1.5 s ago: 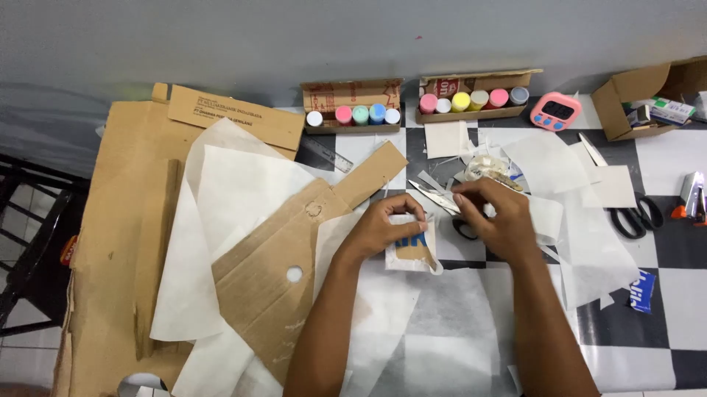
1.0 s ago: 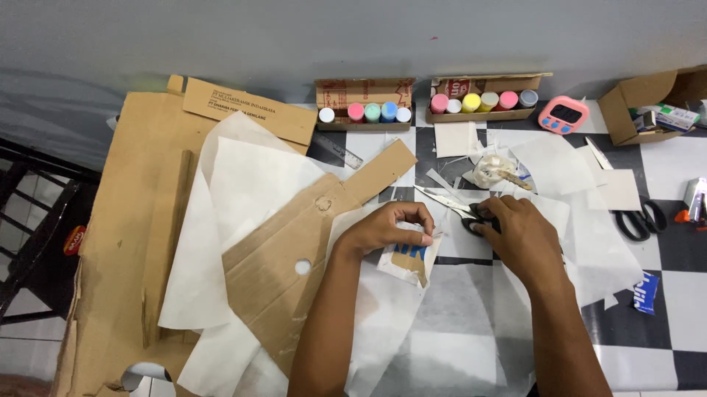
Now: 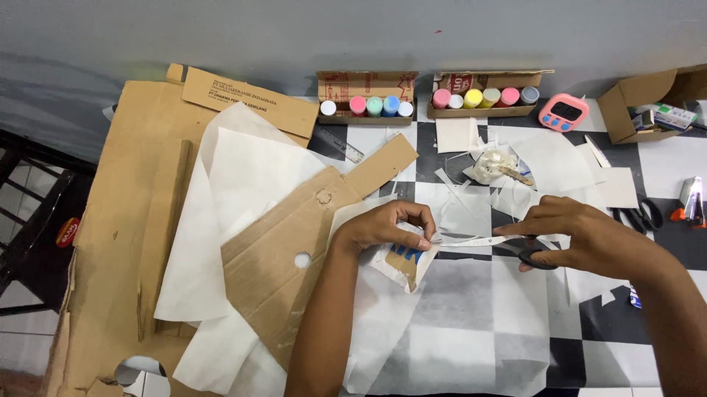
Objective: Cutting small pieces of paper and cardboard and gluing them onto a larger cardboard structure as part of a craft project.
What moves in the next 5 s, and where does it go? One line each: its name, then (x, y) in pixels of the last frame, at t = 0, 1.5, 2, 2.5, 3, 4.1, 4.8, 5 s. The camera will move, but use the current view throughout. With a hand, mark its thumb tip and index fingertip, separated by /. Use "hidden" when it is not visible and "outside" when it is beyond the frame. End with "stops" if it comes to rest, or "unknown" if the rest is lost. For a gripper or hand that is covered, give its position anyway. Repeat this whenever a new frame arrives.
small paper-wrapped cardboard piece with blue letters: (404, 258) (404, 264) (406, 268) (408, 271) (410, 267) (432, 191) (428, 195) (427, 199)
small black-handled scissors: (495, 240) (487, 248) (486, 254) (487, 257) (490, 248) (468, 212) stops
left hand: (429, 247)/(427, 241) (425, 253)/(431, 240) (424, 254)/(441, 236) (424, 258)/(446, 235) (427, 253)/(444, 225) (415, 191)/(415, 171) (427, 200)/(420, 179) (428, 204)/(423, 180)
right hand: (525, 264)/(495, 234) (519, 263)/(490, 241) (519, 267)/(487, 242) (514, 269)/(486, 249) (514, 270)/(486, 240) (442, 193)/(453, 198) (444, 200)/(444, 186) (450, 201)/(447, 191)

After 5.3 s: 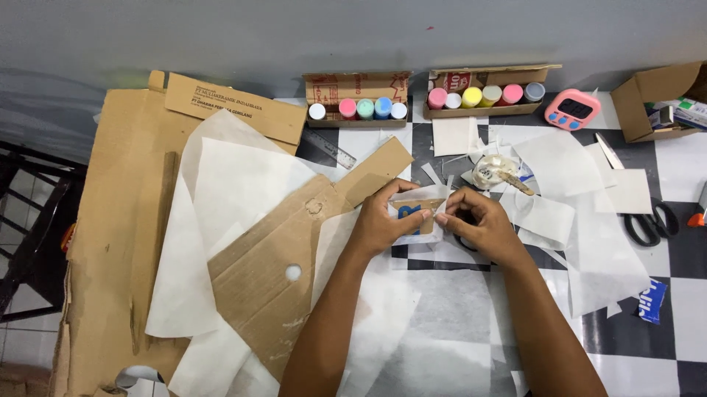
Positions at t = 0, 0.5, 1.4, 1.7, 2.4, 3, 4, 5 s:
small paper-wrapped cardboard piece with blue letters: (418, 215) (416, 218) (420, 192) (417, 192) (413, 200) (411, 203) (414, 203) (405, 210)
small black-handled scissors: (462, 237) (462, 237) (462, 237) (462, 237) (462, 237) (462, 237) (462, 237) (489, 222)
left hand: (426, 213)/(418, 190) (431, 223)/(420, 198) (431, 209)/(411, 171) (424, 208)/(414, 163) (421, 212)/(425, 189) (424, 218)/(423, 197) (424, 213)/(423, 187) (411, 209)/(416, 191)
right hand: (441, 220)/(444, 209) (438, 224)/(438, 219) (444, 207)/(453, 186) (442, 210)/(446, 194) (436, 216)/(436, 204) (438, 216)/(437, 207) (441, 217)/(448, 196) (514, 253)/(503, 216)

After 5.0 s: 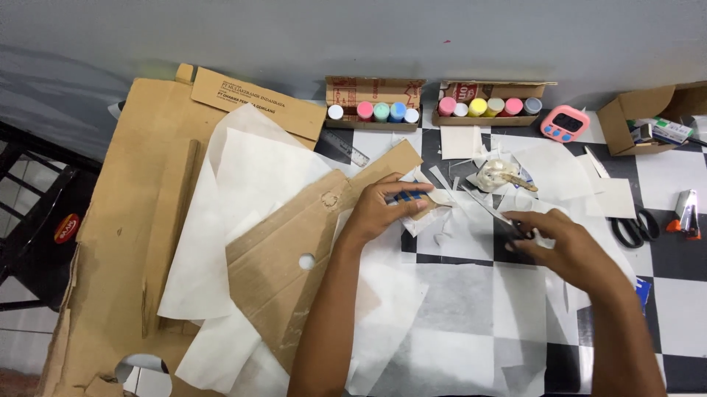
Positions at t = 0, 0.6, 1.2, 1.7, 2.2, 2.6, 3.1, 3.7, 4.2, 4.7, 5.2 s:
small paper-wrapped cardboard piece with blue letters: (419, 203) (424, 209) (425, 210) (424, 211) (416, 193) (426, 193) (433, 200) (434, 203) (432, 200) (429, 198) (420, 190)
small black-handled scissors: (497, 215) (485, 225) (484, 223) (481, 228) (477, 220) (475, 214) stops
left hand: (426, 202)/(430, 187) (427, 210)/(434, 193) (429, 209)/(434, 195) (429, 212)/(436, 197) (420, 188)/(426, 176) (424, 191)/(436, 179) (428, 197)/(438, 189) (432, 188)/(423, 199) (429, 200)/(420, 178) (430, 197)/(428, 178) (424, 187)/(420, 177)
right hand: (516, 249)/(505, 215) (514, 250)/(495, 217) (517, 237)/(493, 217) (508, 243)/(488, 223) (484, 242)/(482, 220) (462, 198)/(454, 184) (447, 195)/(443, 183) (445, 197)/(440, 186) (449, 191)/(448, 180) (442, 199)/(447, 187) (452, 200)/(462, 191)

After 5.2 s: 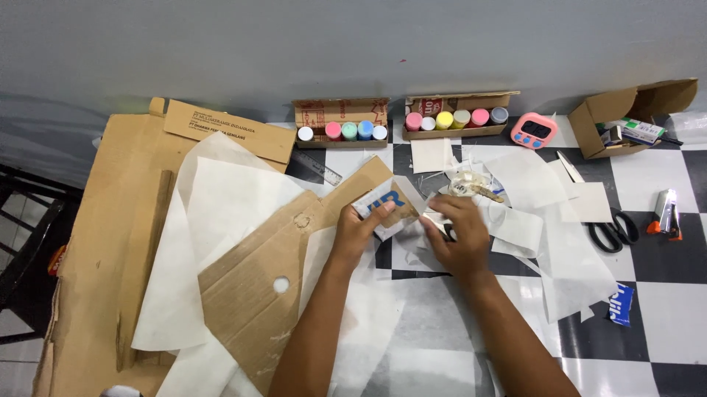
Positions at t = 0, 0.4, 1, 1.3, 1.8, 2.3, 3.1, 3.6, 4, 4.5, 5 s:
right hand: (420, 215)/(429, 206) (482, 191)/(501, 193) (483, 183)/(484, 184) (487, 179)/(488, 183) (486, 178)/(488, 182) (484, 177)/(487, 181) (487, 179)/(486, 182) (486, 179)/(486, 182) (486, 178)/(488, 182) (480, 179)/(482, 183) (483, 183)/(484, 183)

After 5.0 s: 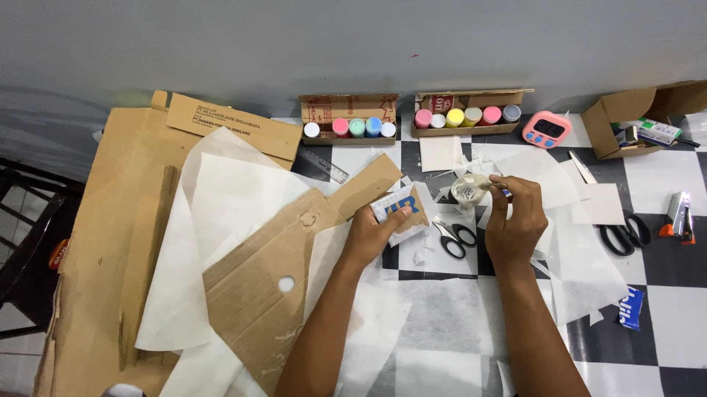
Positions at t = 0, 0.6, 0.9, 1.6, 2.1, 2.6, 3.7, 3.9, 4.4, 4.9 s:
flat glue applicator stick: (492, 186) (501, 184) (502, 183) (500, 184) (503, 184) (519, 184) (538, 182) (498, 195) (455, 196) (455, 196)
small white glue tub: (467, 190) (483, 196) (484, 192) (485, 191) (485, 192) (500, 187) stops
right hand: (495, 182)/(496, 182) (506, 181)/(507, 182) (506, 179)/(508, 181) (503, 180)/(506, 183) (507, 178)/(510, 182) (536, 183)/(537, 179) (570, 182)/(575, 183) (522, 192)/(532, 184) (475, 195)/(486, 190) (474, 194)/(485, 190)

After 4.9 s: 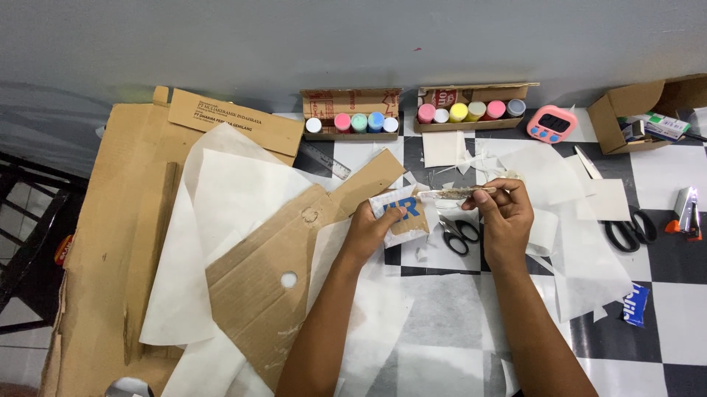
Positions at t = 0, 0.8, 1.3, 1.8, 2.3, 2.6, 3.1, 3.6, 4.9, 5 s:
right hand: (478, 190)/(489, 186) (478, 191)/(484, 187) (473, 201)/(475, 191) (470, 204)/(473, 197) (473, 196)/(473, 193) (474, 195)/(474, 190) (472, 197)/(473, 193) (473, 196)/(474, 192) (479, 193)/(478, 190) (473, 196)/(474, 192)

